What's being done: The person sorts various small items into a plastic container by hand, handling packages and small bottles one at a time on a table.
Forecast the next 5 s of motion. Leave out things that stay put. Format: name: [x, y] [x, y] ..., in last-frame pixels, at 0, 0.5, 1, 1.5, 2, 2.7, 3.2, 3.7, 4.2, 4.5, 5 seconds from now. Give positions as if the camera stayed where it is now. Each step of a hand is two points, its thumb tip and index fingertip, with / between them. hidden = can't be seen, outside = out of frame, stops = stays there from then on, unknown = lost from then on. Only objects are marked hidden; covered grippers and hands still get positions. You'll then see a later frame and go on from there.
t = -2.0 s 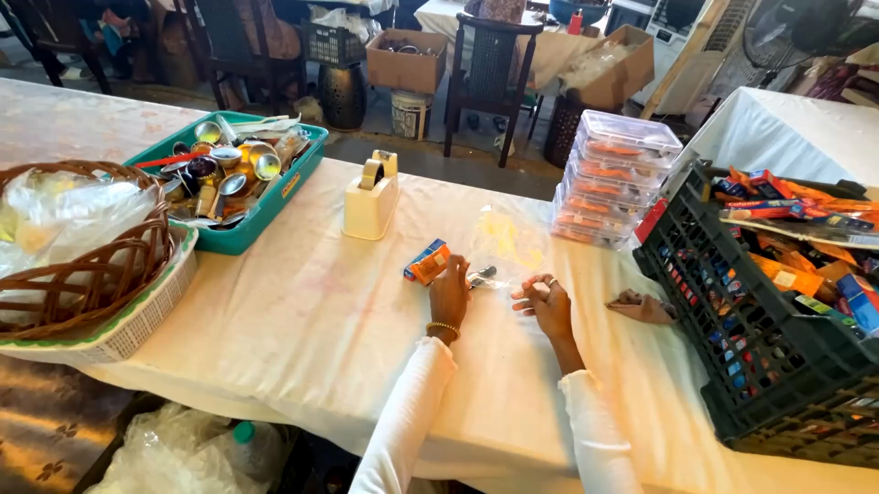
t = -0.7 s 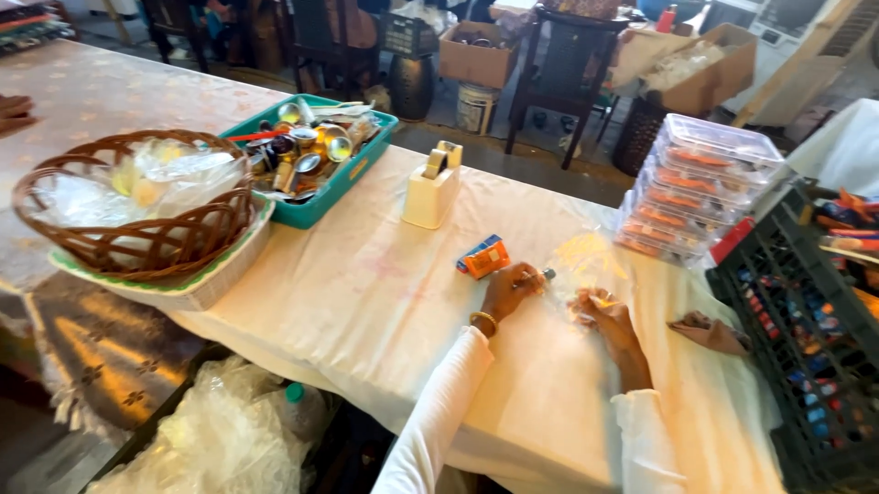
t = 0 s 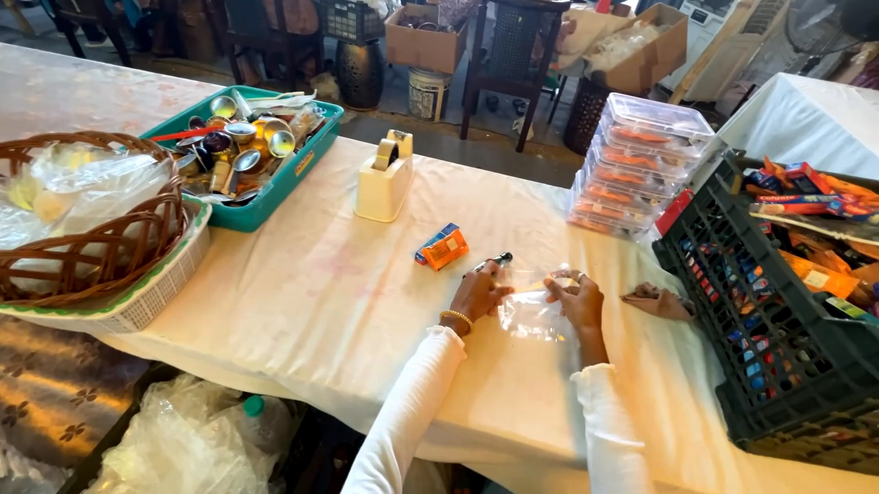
clear plastic bag: [530, 305] [526, 308] [517, 303] [520, 304] [516, 306] [523, 318] [519, 308] [531, 298] [528, 275] [525, 291] [520, 302]
left hand: [513, 288]/[501, 281] [501, 274]/[493, 254] [510, 283]/[496, 257] [513, 275]/[508, 261] [490, 279]/[505, 260] [518, 283]/[522, 268] [512, 272]/[494, 266] [508, 269]/[500, 261] [498, 272]/[496, 272] [492, 258]/[491, 273] [504, 267]/[493, 282]
right hand: [546, 279]/[553, 277] [538, 293]/[552, 271] [507, 298]/[518, 271] [506, 302]/[520, 269] [497, 302]/[514, 270] [527, 281]/[534, 273] [539, 274]/[549, 271] [561, 268]/[569, 272] [572, 267]/[568, 274] [573, 266]/[571, 272] [548, 270]/[560, 265]

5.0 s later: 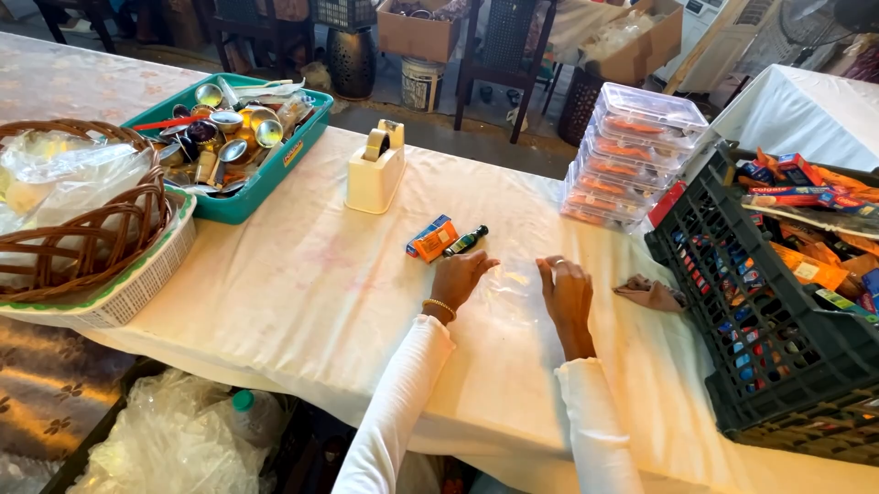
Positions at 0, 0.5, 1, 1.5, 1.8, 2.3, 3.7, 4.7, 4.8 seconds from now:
clear plastic bag: [512, 294] [506, 308] [516, 317] [528, 298] [514, 282] [514, 282] [533, 251] [562, 249] [531, 272]
left hand: [497, 258]/[485, 274] [500, 261]/[500, 264] [520, 281]/[497, 295] [507, 262]/[493, 253] [503, 267]/[497, 262] [497, 256]/[487, 268] [501, 260]/[495, 263] [472, 241]/[469, 251] [487, 246]/[484, 249]
right hand: [541, 261]/[553, 256] [524, 264]/[536, 256] [526, 264]/[534, 271] [565, 252]/[565, 267] [539, 261]/[538, 272] [541, 258]/[537, 269] [545, 261]/[546, 263] [582, 257]/[581, 256] [568, 257]/[566, 256]

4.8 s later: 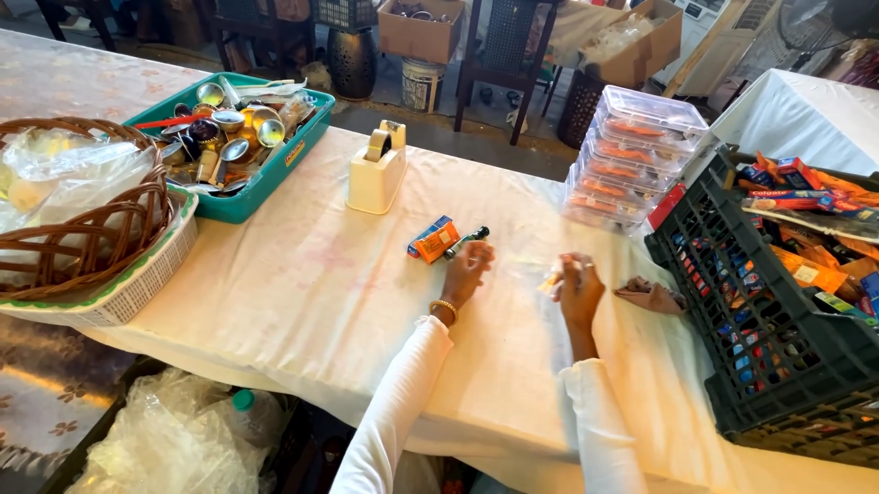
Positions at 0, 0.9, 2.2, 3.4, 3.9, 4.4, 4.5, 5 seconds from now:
clear plastic bag: [533, 272] [522, 274] [531, 255] [514, 251] [501, 249] [507, 232] [508, 235] [500, 265]
left hand: [489, 246]/[486, 249] [505, 269]/[494, 274] [517, 276]/[516, 282] [497, 262]/[493, 262] [501, 260]/[491, 258] [475, 247]/[472, 245] [482, 257]/[480, 251] [466, 241]/[466, 248]
right hand: [569, 257]/[567, 256] [547, 259]/[547, 257] [547, 266]/[560, 264] [547, 262]/[556, 264] [513, 276]/[512, 275] [537, 264]/[524, 265] [542, 261]/[531, 261] [534, 275]/[529, 276]

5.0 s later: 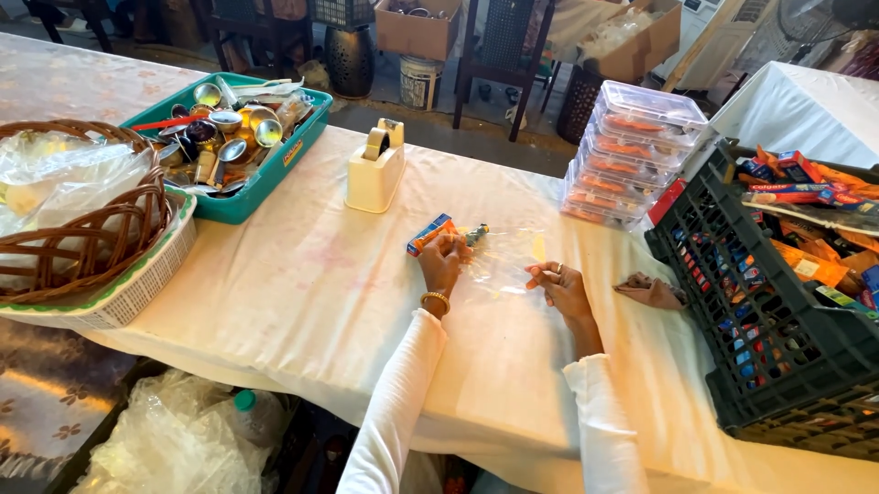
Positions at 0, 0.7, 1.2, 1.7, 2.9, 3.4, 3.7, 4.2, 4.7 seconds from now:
clear plastic bag: [500, 261] [505, 286] [506, 288] [501, 270] [497, 268] [504, 273] [512, 269] [514, 276] [509, 278]
left hand: [465, 238]/[466, 245] [481, 261]/[463, 241] [475, 257]/[463, 243] [463, 234]/[461, 234] [453, 233]/[459, 232] [490, 246]/[484, 220] [494, 246]/[479, 215] [507, 258]/[507, 229] [498, 255]/[489, 232]
right hand: [533, 271]/[529, 272] [487, 280]/[496, 252] [536, 269]/[569, 252] [540, 267]/[548, 261] [549, 260]/[535, 247] [532, 272]/[500, 252] [535, 260]/[509, 241] [514, 264]/[512, 245] [494, 278]/[502, 241]

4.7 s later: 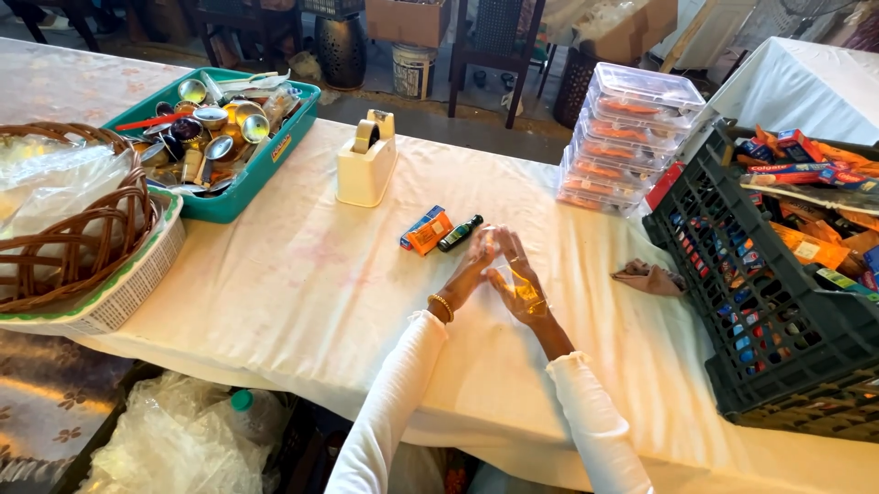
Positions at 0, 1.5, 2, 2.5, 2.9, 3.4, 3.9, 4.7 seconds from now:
clear plastic bag: [505, 269] [411, 223] [458, 225] [457, 232] [471, 231] [492, 233] [498, 244] [506, 269]
small dark green bottle: [460, 232] [471, 241] [553, 249] [528, 243] [499, 253] [523, 241] [521, 232] [508, 250]
left hand: [493, 246]/[484, 223] [372, 218]/[393, 197] [441, 207]/[450, 197] [423, 220]/[434, 211] [450, 225]/[464, 214] [475, 239]/[481, 219] [496, 259]/[502, 227] [490, 253]/[489, 243]
right hand: [490, 269]/[496, 232] [471, 252]/[481, 237] [563, 247]/[555, 240] [548, 248]/[545, 241] [522, 259]/[521, 243] [530, 251]/[551, 236] [539, 253]/[556, 236] [530, 263]/[544, 233]

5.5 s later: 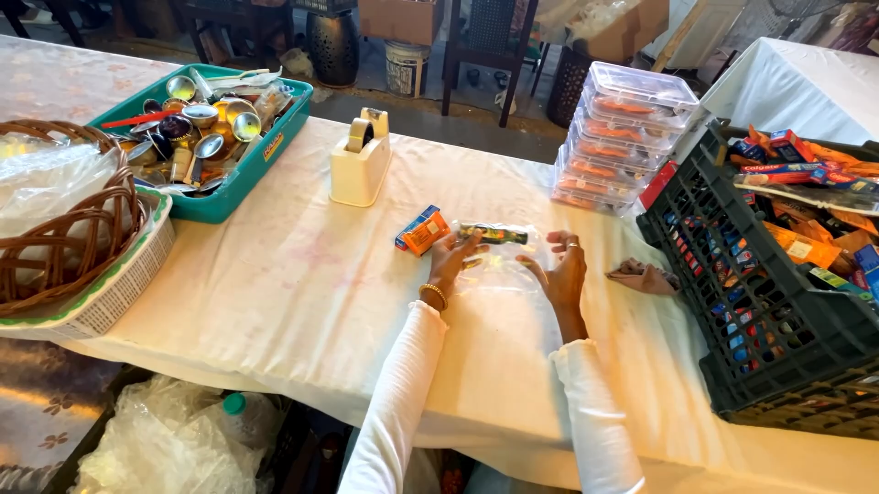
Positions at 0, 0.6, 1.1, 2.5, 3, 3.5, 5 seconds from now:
clear plastic bag: [499, 257] [503, 261] [436, 210] [462, 223] [480, 224] [492, 253] [498, 254]
small dark green bottle: [493, 235] [497, 235] [433, 196] [450, 215] [457, 225] [475, 243] [488, 257]
blue and red toothpaste box: [416, 225] [416, 225] [416, 225] [501, 249] [544, 215] [518, 239] [493, 237]
left hand: [481, 233]/[482, 234] [487, 240]/[486, 239] [434, 211]/[435, 204] [443, 218]/[444, 215] [442, 218]/[445, 211] [461, 227]/[464, 223] [474, 234]/[473, 229]
right hand: [516, 257]/[551, 238] [542, 250]/[547, 231] [555, 242]/[550, 241] [520, 258]/[523, 247] [577, 233]/[578, 229] [559, 236]/[556, 236] [536, 245]/[543, 237]

